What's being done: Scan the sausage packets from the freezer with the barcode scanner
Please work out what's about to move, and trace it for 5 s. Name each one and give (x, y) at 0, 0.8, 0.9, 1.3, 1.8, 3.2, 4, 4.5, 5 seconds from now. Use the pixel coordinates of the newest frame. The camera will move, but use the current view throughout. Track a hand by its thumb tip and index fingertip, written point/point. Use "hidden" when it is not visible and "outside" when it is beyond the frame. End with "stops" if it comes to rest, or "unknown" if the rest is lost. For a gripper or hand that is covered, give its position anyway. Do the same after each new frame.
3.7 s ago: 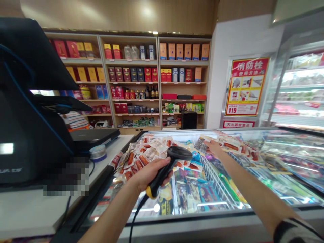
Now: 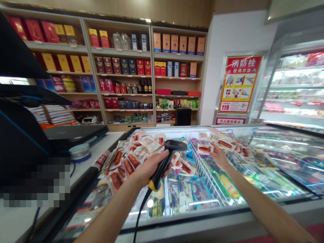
black and yellow barcode scanner: (164, 161) (163, 162) (163, 163) (167, 165) (171, 171) (174, 166) (178, 165) (178, 165) (213, 163)
sausage packet: (204, 148) (207, 162) (209, 165) (214, 165) (221, 163) (216, 157) (209, 159) (204, 160) (198, 161)
left hand: (168, 151)/(170, 164) (167, 153)/(171, 164) (166, 153)/(171, 163) (171, 155)/(175, 166) (176, 160)/(180, 172) (180, 155)/(181, 168) (184, 155)/(184, 167) (182, 154)/(185, 166) (215, 162)/(212, 157)
right hand: (210, 153)/(209, 144) (206, 161)/(206, 162) (206, 161)/(207, 164) (208, 158)/(209, 160) (212, 151)/(215, 157) (209, 144)/(213, 150) (207, 147)/(208, 154) unknown

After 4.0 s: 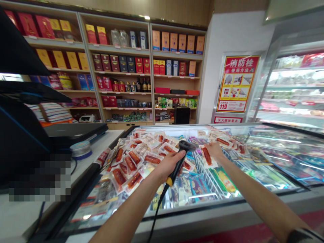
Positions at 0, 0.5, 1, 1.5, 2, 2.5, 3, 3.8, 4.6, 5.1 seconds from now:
black and yellow barcode scanner: (179, 160) (179, 160) (212, 159) (232, 162) (236, 170) (237, 160) (224, 158) (204, 148) (171, 149) (171, 150)
sausage packet: (207, 156) (202, 157) (197, 157) (201, 157) (199, 153) (182, 148) (165, 143) hidden hidden hidden
sausage packet: (201, 134) (201, 134) (201, 134) (201, 134) (201, 134) (201, 134) (201, 134) (201, 134) (200, 133) (198, 139)
left hand: (184, 151)/(185, 162) (183, 150)/(185, 161) (213, 158)/(210, 154) (200, 158)/(197, 155) (201, 157)/(194, 147) unknown

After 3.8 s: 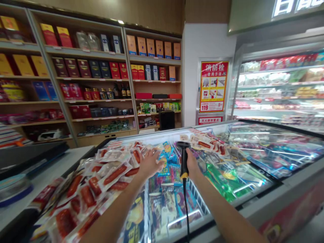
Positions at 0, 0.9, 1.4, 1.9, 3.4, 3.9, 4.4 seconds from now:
black and yellow barcode scanner: (184, 159) (144, 168) (142, 169) (142, 180) (129, 173) (128, 171) (132, 172)
sausage packet: (184, 138) (182, 139) (179, 147) (178, 157) hidden (154, 148) (146, 147)
left hand: (163, 161)/(161, 153) (144, 161)/(150, 166) (138, 161)/(149, 165) (140, 168)/(150, 176) (130, 162)/(137, 173) (128, 161)/(134, 172) (134, 162)/(139, 173)
right hand: (186, 149)/(181, 155) (183, 137)/(186, 139) (182, 149)/(184, 152) (178, 154)/(180, 154) unknown

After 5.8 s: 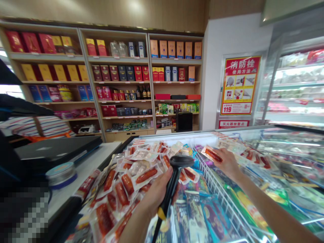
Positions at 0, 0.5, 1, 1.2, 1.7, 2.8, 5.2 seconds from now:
black and yellow barcode scanner: (173, 182) (178, 182) (180, 184) (185, 188) (178, 181) (169, 172) (173, 178)
sausage packet: (213, 155) (213, 154) (214, 154) (213, 155) (211, 155) (189, 148) hidden
left hand: (171, 167)/(182, 183) (177, 172)/(187, 185) (178, 170)/(190, 186) (183, 172)/(194, 187) (174, 167)/(185, 178) (168, 162)/(175, 171) (168, 164)/(181, 178)
right hand: (215, 158)/(212, 150) (215, 158)/(213, 150) (215, 157)/(214, 150) (214, 158)/(213, 151) (211, 157)/(212, 152) (189, 149)/(192, 143) (204, 162)/(204, 158)

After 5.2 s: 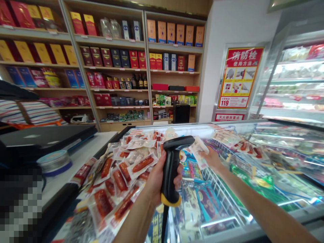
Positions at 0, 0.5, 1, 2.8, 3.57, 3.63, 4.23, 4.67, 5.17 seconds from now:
black and yellow barcode scanner: (172, 166) (179, 153) (186, 167) (149, 162) (170, 174) (171, 175) (183, 183) (185, 180) (186, 173)
sausage packet: (199, 152) (211, 149) (216, 150) (198, 152) (186, 148) stops
sausage packet: hidden hidden hidden hidden hidden (232, 165) (215, 156) (214, 155) (212, 154)
left hand: (167, 153)/(180, 166) (177, 140)/(187, 154) (184, 154)/(194, 164) (151, 153)/(154, 164) (172, 163)/(176, 175) (174, 163)/(178, 176) (185, 171)/(190, 187) (186, 167)/(192, 183) (188, 161)/(194, 171)
right hand: (200, 152)/(200, 148) (212, 151)/(213, 146) (215, 150)/(216, 146) (199, 149)/(198, 149) unknown

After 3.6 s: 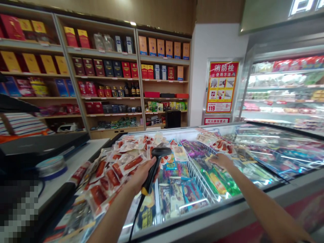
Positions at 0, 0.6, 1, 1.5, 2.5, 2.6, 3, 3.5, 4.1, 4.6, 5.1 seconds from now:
black and yellow barcode scanner: (154, 167) (160, 170) (162, 168) (163, 164) (148, 162) (145, 162) (146, 163) (148, 165) (129, 179) (143, 174) (144, 178)
sausage packet: (208, 161) (191, 153) (191, 152) (189, 152) (179, 157) (179, 157) (179, 157) (179, 157) (168, 152) (178, 156) hidden
sausage packet: hidden hidden hidden hidden (204, 136) (204, 136) (204, 141) (205, 150) (204, 154) (204, 154) (193, 155)
left hand: (156, 159)/(159, 168) (162, 161)/(166, 173) (163, 159)/(167, 170) (164, 155)/(170, 163) (148, 155)/(154, 161) (146, 156)/(152, 163) unknown
right hand: (212, 159)/(215, 159) (198, 146)/(198, 150) (197, 147)/(196, 150) (195, 146)/(195, 149) (187, 138)/(190, 136) (200, 134)/(206, 129) unknown

